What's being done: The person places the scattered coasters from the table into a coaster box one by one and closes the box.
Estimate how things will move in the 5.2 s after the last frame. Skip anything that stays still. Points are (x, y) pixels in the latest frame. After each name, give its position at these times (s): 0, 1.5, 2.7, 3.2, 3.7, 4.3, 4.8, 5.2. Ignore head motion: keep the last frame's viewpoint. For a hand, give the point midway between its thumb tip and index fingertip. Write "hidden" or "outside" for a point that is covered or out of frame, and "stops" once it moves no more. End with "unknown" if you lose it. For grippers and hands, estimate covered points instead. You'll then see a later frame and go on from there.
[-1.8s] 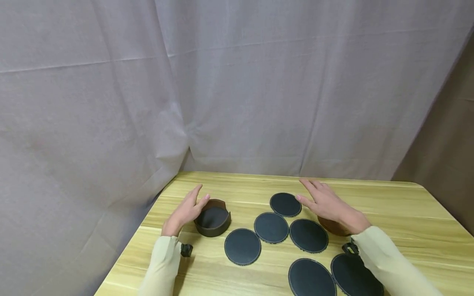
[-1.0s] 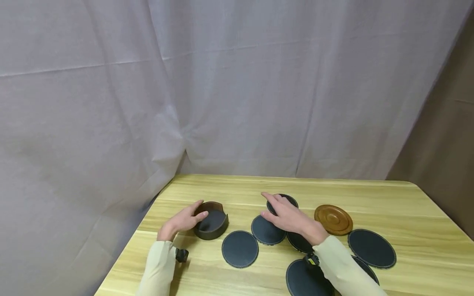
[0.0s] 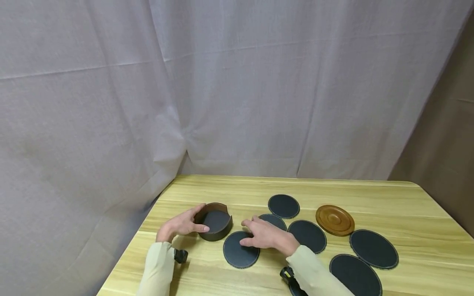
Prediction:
black round coaster: (241, 249) (237, 248) (224, 216) (221, 213) (218, 214) (216, 217) (215, 218) (216, 222)
right hand: (249, 233) (246, 230) (242, 204) (240, 202) (238, 205) (235, 209) (234, 212) (238, 208)

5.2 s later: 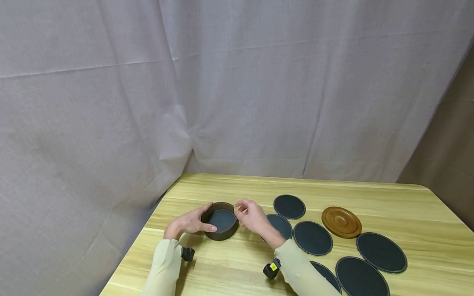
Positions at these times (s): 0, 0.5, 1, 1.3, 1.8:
right hand: (243, 207) (253, 208) (264, 210) (273, 209) (283, 208)

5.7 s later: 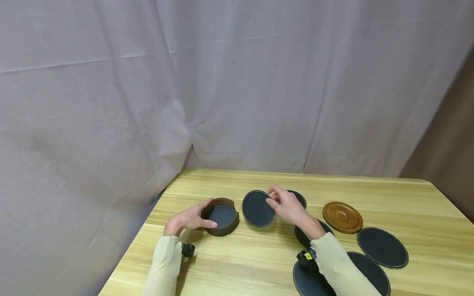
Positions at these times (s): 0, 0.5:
black round coaster: (258, 209) (247, 200)
right hand: (274, 196) (263, 190)

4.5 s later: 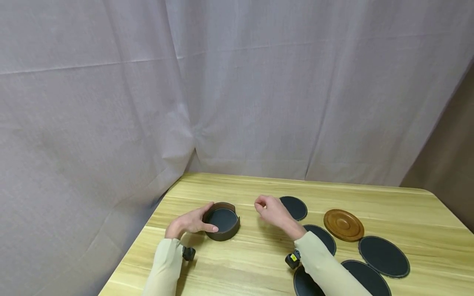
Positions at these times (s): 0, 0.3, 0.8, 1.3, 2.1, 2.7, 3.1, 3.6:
black round coaster: (292, 208) (292, 208) (292, 208) (292, 208) (290, 212) (290, 208) (287, 207) (282, 201)
right hand: (263, 205) (272, 204) (288, 205) (299, 203) (303, 209) (302, 203) (301, 200) (296, 191)

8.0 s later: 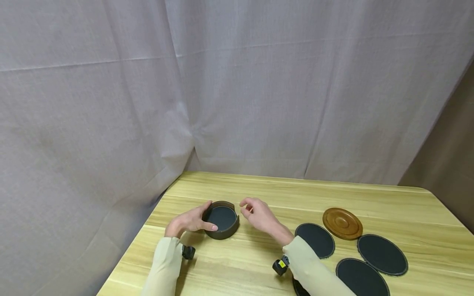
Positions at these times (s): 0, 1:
right hand: (248, 208) (281, 213)

